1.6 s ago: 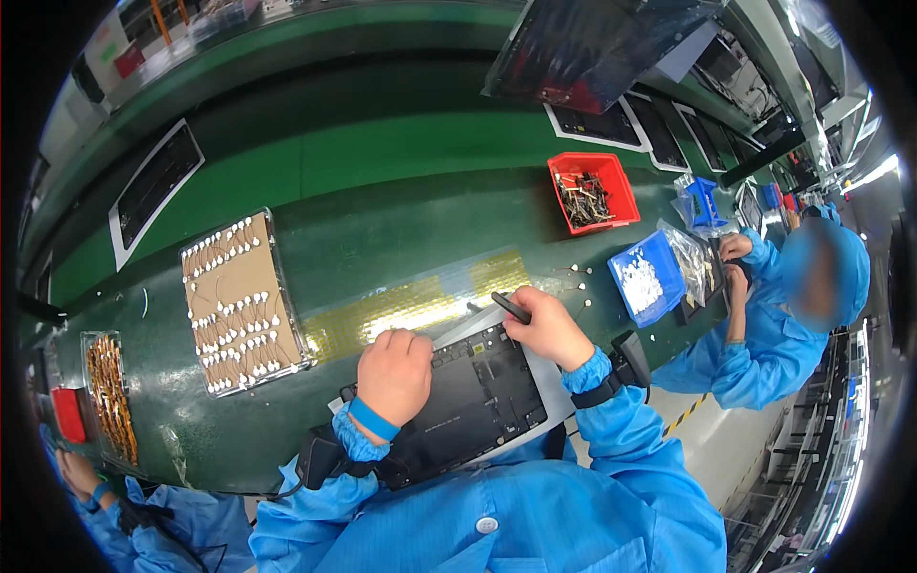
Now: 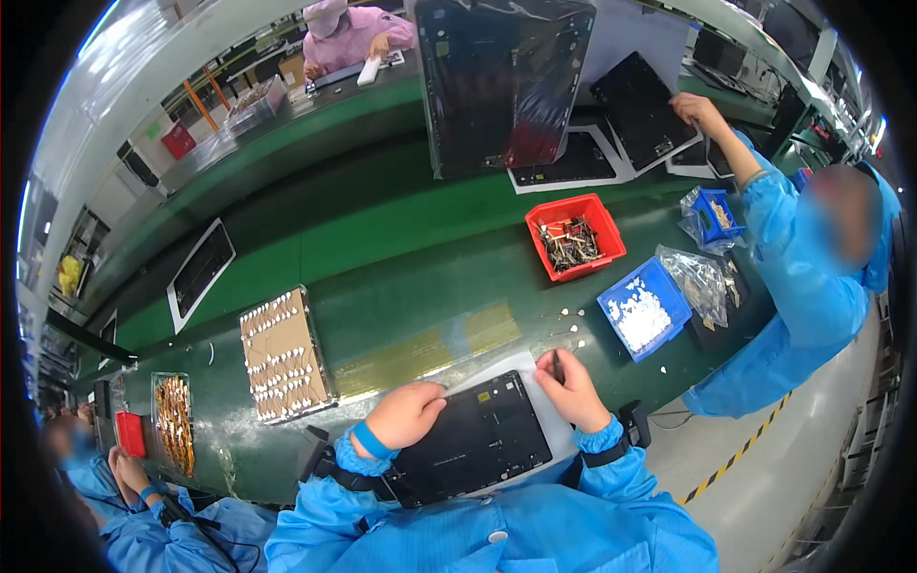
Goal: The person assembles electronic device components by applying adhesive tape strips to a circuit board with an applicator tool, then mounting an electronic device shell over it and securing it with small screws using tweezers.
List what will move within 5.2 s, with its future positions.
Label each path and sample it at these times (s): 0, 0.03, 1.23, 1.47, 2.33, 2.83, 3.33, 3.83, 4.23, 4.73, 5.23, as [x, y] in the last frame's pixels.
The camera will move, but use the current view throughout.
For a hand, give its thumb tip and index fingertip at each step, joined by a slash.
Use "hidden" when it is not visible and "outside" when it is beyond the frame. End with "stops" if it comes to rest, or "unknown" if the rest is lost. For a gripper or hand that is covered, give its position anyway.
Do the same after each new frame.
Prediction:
black tweezers: [557, 368] [563, 365] [591, 373] [584, 371] [581, 357] [624, 365] [523, 466] [499, 466] [568, 381] [554, 231] [601, 275]
black tablet shell on white sheet: [461, 438] [461, 434] [318, 221] stops
black tablet shell on white sheet: [566, 160] [566, 160] [562, 156] [552, 161] [332, 181] [438, 463] [437, 439] [430, 437] [449, 437] stops
left hand: [439, 402]/[436, 396] [439, 402]/[437, 395] [484, 200]/[481, 197] [460, 198]/[460, 196] [220, 190]/[223, 187] [406, 342]/[421, 323] [473, 379]/[475, 358] [468, 372]/[481, 361] [483, 382]/[496, 373] [459, 390]/[464, 379] [461, 393]/[465, 382]
right hand: [540, 372]/[543, 367] [543, 368]/[544, 363] [573, 362]/[578, 359] [567, 359]/[573, 355] [573, 361]/[583, 348] [598, 361]/[598, 358] [508, 471]/[509, 463] [500, 470]/[505, 464] [544, 388]/[549, 379] [559, 241]/[562, 235] [577, 283]/[581, 279]

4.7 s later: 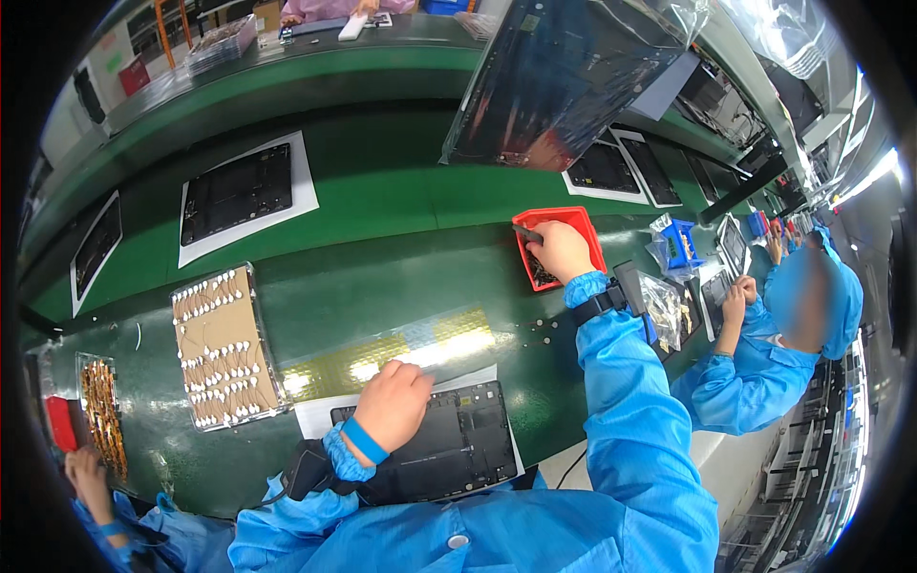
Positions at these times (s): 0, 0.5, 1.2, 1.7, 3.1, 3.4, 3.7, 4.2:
black tweezers: [527, 233] [582, 290] [545, 419] [555, 389] [496, 348] [468, 351] [471, 357] [470, 362]
right hand: [531, 245]/[534, 239] [557, 295]/[560, 292] [532, 421]/[531, 412] [523, 397]/[535, 394] [463, 352]/[470, 345] [442, 361]/[451, 348] [447, 362]/[458, 353] [445, 365]/[456, 355]

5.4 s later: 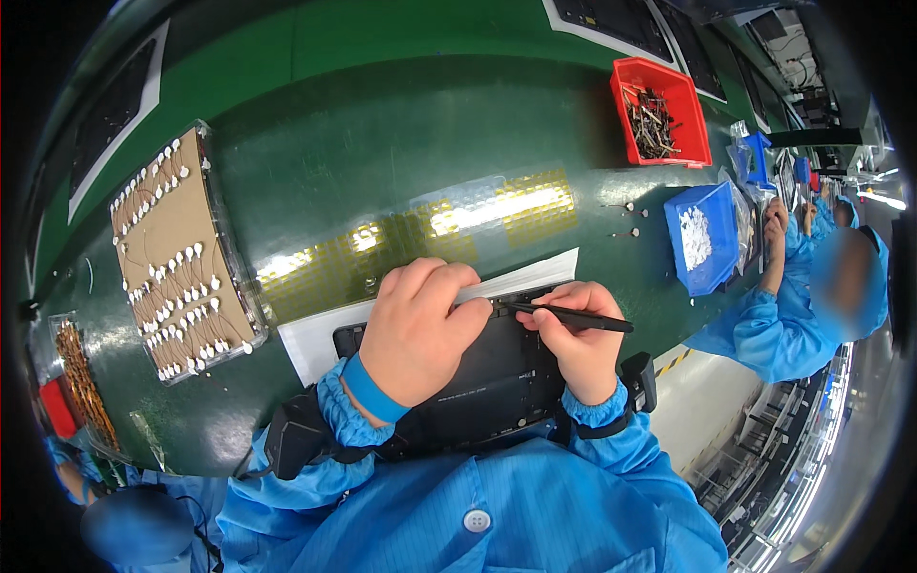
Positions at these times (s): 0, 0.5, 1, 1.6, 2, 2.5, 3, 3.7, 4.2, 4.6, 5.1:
black tweezers: [573, 315] [570, 317] [570, 313] [566, 315] [626, 321] [611, 253] [625, 263] [622, 257] [632, 250] [669, 260] [539, 397]
black tablet shell on white sheet: [456, 372] [454, 373] [453, 369] [454, 369] [467, 366] [317, 57] [243, 25] stops
black tablet shell on white sheet: [613, 17] [613, 17] [613, 17] [613, 17] [613, 17] [613, 17] [613, 17] outside hidden outside [497, 401]
left hand: [459, 320]/[480, 308] [469, 328]/[489, 309] [472, 324]/[490, 303] [433, 314]/[433, 300] [436, 318]/[432, 308] [229, 1]/outside outside outside unknown
right hand: [537, 316]/[553, 307] [535, 316]/[552, 307] [531, 312]/[548, 303] [521, 314]/[536, 308] [598, 301]/[608, 299] [612, 251]/[620, 240] [615, 249]/[625, 249] [612, 246]/[621, 245] [620, 237]/[630, 238] [654, 241]/[656, 239] [525, 406]/[526, 395]

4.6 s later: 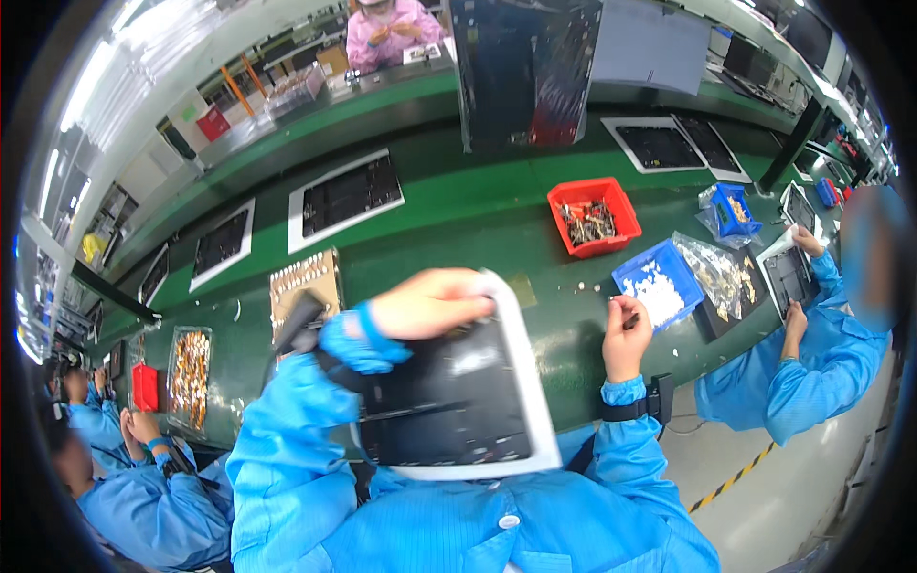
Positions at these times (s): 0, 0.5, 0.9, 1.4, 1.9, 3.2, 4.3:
black tweezers: [630, 319] [531, 438] [519, 440] [601, 328] [583, 211] [566, 332] [524, 309]
black tablet shell on white sheet: [441, 390] [473, 404] [473, 403] [472, 398] [468, 395] stops
left hand: [482, 310]/[491, 302] [538, 343]/[526, 339] [542, 341]/[530, 338] [538, 349]/[526, 344] [475, 365]/[474, 353] [477, 359]/[477, 348] [469, 361]/[471, 339]
right hand: [612, 307]/[613, 305] [517, 443]/[522, 438] [516, 444]/[525, 441] [574, 330]/[580, 324] [588, 220]/[596, 215] [547, 341]/[550, 340] [499, 312]/[502, 306]

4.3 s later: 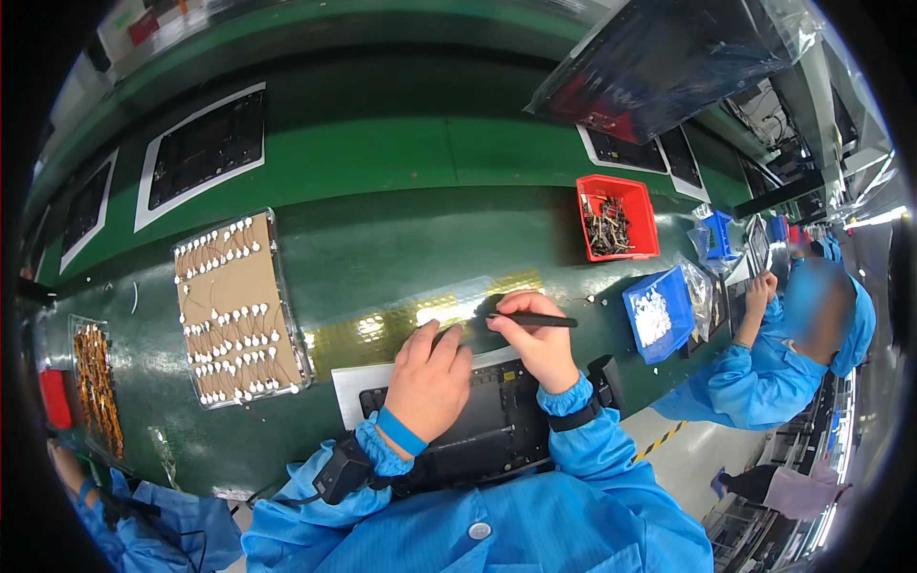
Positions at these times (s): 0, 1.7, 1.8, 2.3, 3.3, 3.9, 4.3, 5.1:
black tweezers: [533, 319] [550, 370] [544, 379] [538, 379] stops
left hand: [460, 376]/[466, 351] [460, 375]/[463, 351] [456, 370]/[463, 351] [456, 377]/[467, 373] [467, 386]/[475, 377] [460, 381]/[468, 377] [463, 387]/[476, 378] [461, 384]/[471, 372]
right hand: [501, 318]/[505, 311] [514, 369]/[529, 360] [512, 382]/[527, 374] [507, 379]/[521, 373] stops

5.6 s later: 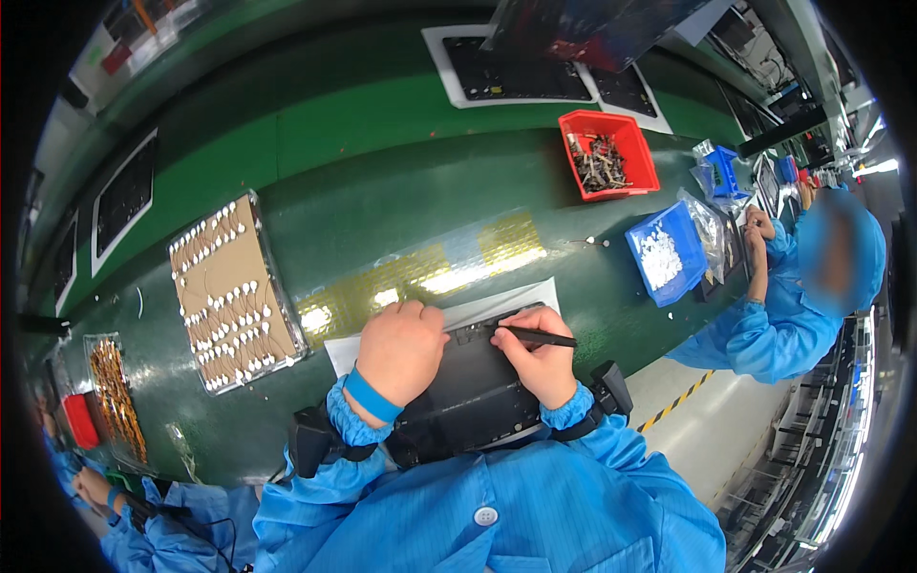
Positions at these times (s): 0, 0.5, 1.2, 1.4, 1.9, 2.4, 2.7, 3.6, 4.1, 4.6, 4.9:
black tweezers: [536, 335] [587, 247] [588, 275] [588, 276] [587, 278] [590, 272] [592, 269] [569, 374] [519, 401] [616, 238] [566, 143]
black tablet shell on white sheet: [458, 387] [474, 390] [304, 107] [298, 101] [247, 129] stops
black tablet shell on white sheet: [516, 70] [516, 70] [516, 70] [516, 70] [514, 72] [457, 57] [408, 36] [468, 380] [457, 373] [466, 378] [467, 374]
left hand: [438, 339]/[432, 329] [462, 349]/[451, 341] [271, 64]/[265, 66] [266, 75]/[265, 75] [384, 121]/[392, 118] [325, 78]/[317, 81] [284, 65]/[261, 77] [522, 289]/[505, 281] [532, 286]/[517, 279] [479, 328]/[480, 303] [468, 325]/[474, 306]
right hand: [497, 336]/[510, 330] [592, 262]/[598, 245] [583, 264]/[590, 255] [583, 263]/[591, 258] [581, 265]/[589, 260] [585, 262]/[592, 258] [586, 258]/[594, 254] [547, 376]/[546, 374] [512, 410]/[521, 404] [595, 241]/[600, 237] [573, 157]/[578, 150]

